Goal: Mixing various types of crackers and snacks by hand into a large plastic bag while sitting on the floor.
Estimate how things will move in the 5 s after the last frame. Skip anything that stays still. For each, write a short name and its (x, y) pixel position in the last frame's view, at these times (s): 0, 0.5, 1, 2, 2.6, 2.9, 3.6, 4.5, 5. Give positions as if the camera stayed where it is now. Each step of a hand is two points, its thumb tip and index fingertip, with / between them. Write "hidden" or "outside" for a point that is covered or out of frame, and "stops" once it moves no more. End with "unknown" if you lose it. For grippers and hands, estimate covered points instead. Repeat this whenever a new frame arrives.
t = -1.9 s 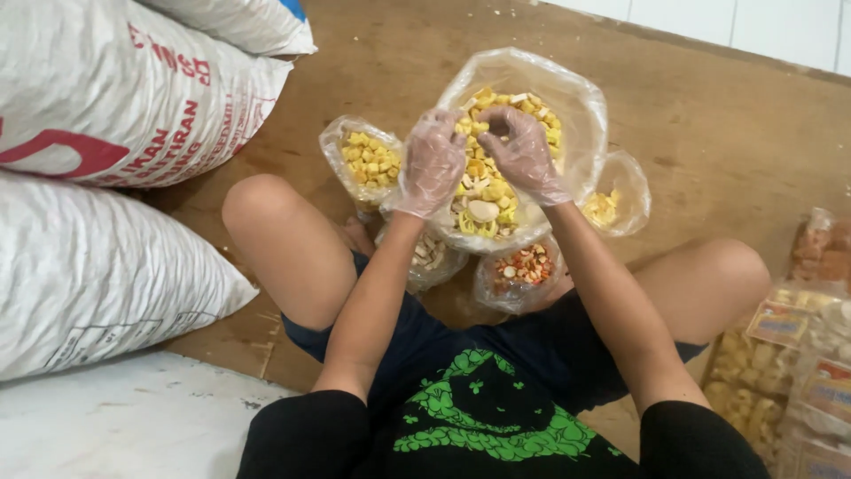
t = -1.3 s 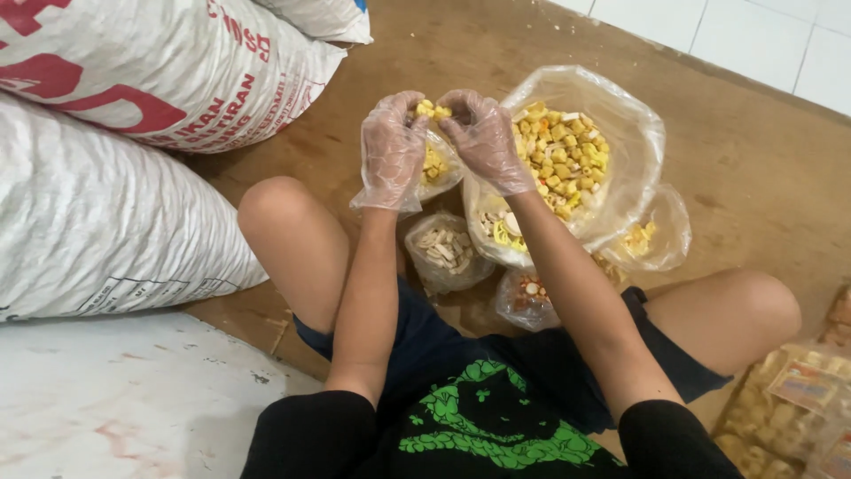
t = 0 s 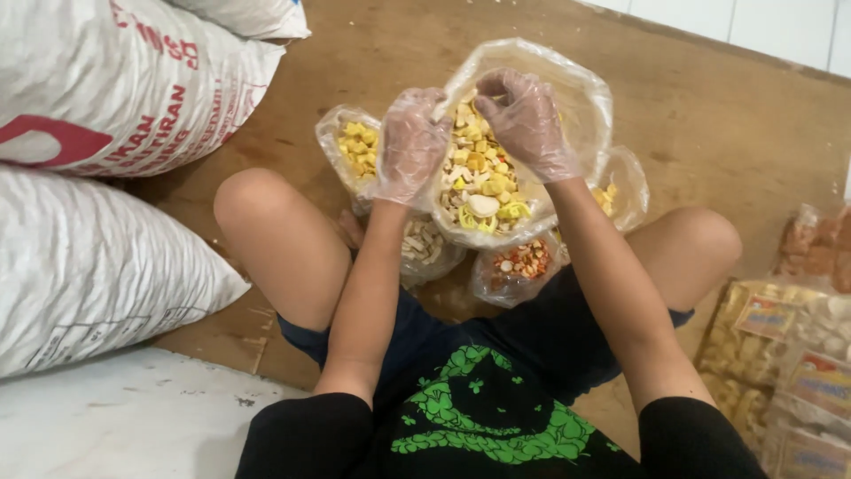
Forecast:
handful of yellow cube crackers: hidden hidden hidden (511, 144) (508, 137) (499, 136) (473, 123) (361, 110) hidden
left hand: (439, 112)/(444, 97) (490, 176)/(494, 169) (492, 192)/(488, 195) (506, 161)/(500, 155) (495, 154)/(488, 148) (491, 148)/(482, 141) (467, 137)/(458, 138) (357, 121)/(352, 119) (381, 111)/(381, 87)
right hand: (477, 99)/(477, 91) (498, 161)/(501, 150) (506, 191)/(499, 183) (518, 155)/(519, 143) (527, 142)/(521, 139) (519, 145)/(514, 140) (475, 132)/(470, 119) (353, 126)/(351, 106) (423, 97)/(421, 83)

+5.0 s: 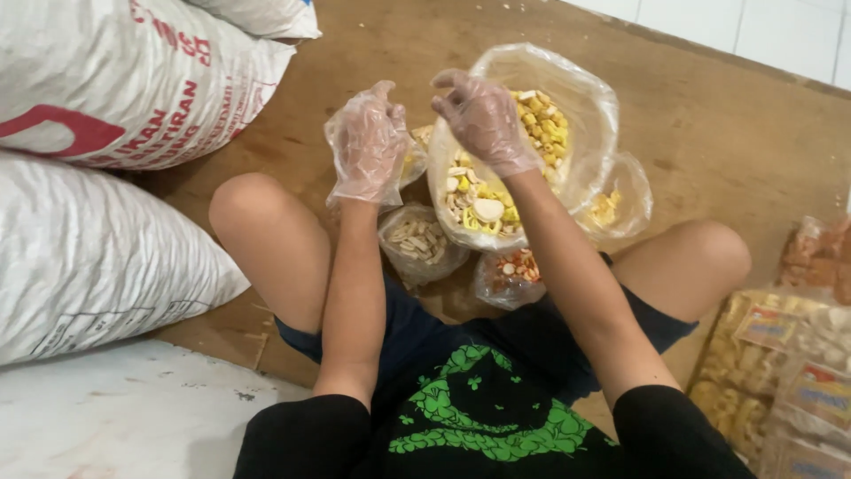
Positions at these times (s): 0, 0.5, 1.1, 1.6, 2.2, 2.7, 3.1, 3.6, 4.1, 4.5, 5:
handful of yellow cube crackers: hidden hidden hidden hidden hidden (515, 143) (521, 138) (517, 141) (521, 135) (524, 134) (527, 129)
left hand: (393, 110)/(394, 87) (505, 127)/(512, 120) (490, 187)/(487, 193) (490, 191)/(486, 192) (492, 180)/(490, 185) (504, 153)/(509, 145) (520, 152)/(520, 138) (525, 146)/(520, 140) (523, 145)/(522, 135) (525, 142)/(523, 128) (530, 139)/(527, 125)
right hand: (435, 98)/(433, 84) (546, 122)/(544, 117) (505, 188)/(506, 182) (503, 188)/(502, 185) (505, 188)/(499, 184) (523, 152)/(516, 133) (530, 140)/(524, 125) (524, 136)/(522, 128) (516, 145)/(523, 116) (517, 141)/(528, 116) (522, 137)/(530, 113)

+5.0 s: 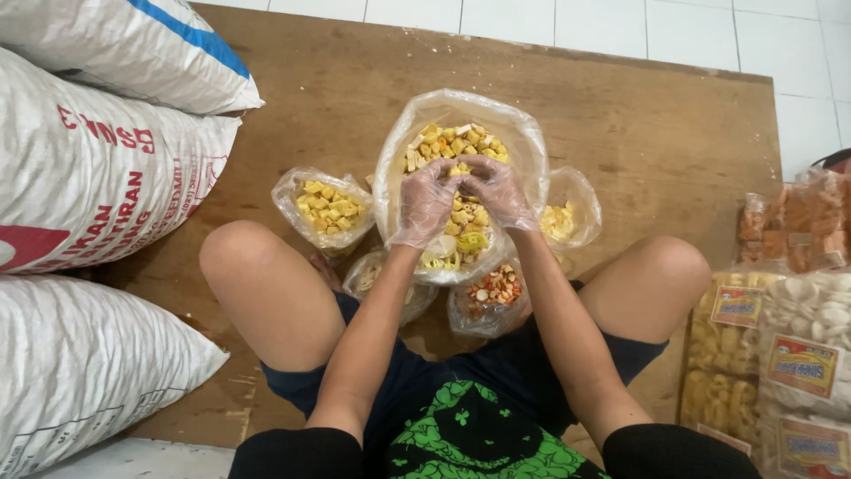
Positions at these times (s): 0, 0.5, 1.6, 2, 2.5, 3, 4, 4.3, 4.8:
handful of yellow cube crackers: (459, 169) (457, 169) (443, 175) (387, 174) (300, 185) (294, 185) hidden hidden hidden
left hand: (463, 177)/(458, 165) (457, 176)/(455, 163) (448, 185)/(443, 169) (399, 184)/(385, 167) (299, 190)/(293, 170) (288, 190)/(285, 171) (427, 182)/(432, 168) (441, 208)/(438, 199) (428, 212)/(425, 213)
right hand: (455, 177)/(458, 154) (456, 178)/(463, 156) (445, 182)/(450, 160) (390, 181)/(394, 155) (300, 192)/(291, 172) (299, 189)/(287, 171) (446, 175)/(442, 161) (461, 205)/(452, 193) (471, 199)/(459, 200)

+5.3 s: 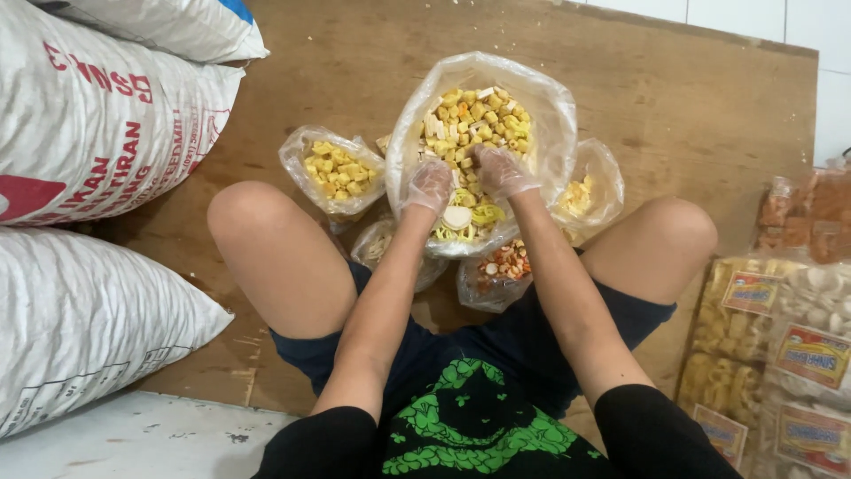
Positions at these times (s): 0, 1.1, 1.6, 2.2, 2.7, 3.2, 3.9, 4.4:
left hand: (438, 186)/(440, 195) (454, 124)/(442, 116) (457, 131)/(447, 123) (455, 143)/(448, 139) (458, 128)/(450, 123) (465, 132)/(466, 140) (462, 116)/(460, 112) (473, 116)/(473, 113)
right hand: (479, 172)/(466, 163) (488, 155)/(482, 147) (489, 149)/(482, 142) stops

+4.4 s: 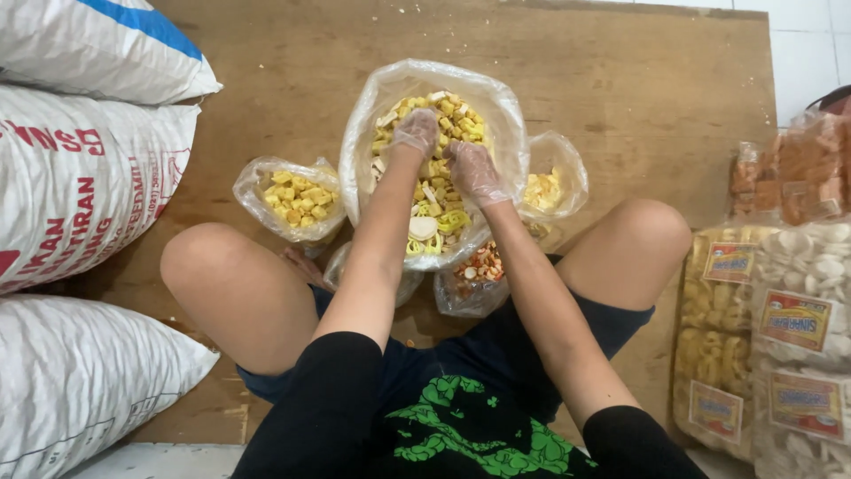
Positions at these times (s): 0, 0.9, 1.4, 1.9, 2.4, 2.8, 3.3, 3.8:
small orange-edged cracker: hidden hidden (436, 138) (404, 163) (363, 187) (429, 202) hidden hidden
left hand: (430, 133)/(430, 129) (431, 135)/(432, 134) (435, 141)/(440, 131) (405, 169)/(404, 164) (369, 193)/(367, 183) (432, 214)/(430, 210) (480, 262)/(475, 260) (480, 234)/(486, 252)
right hand: (448, 161)/(439, 157) (445, 162)/(435, 157) (440, 149)/(438, 139) (410, 161)/(408, 150) (371, 184)/(365, 178) (433, 211)/(431, 205) (492, 248)/(493, 240) (505, 241)/(501, 238)

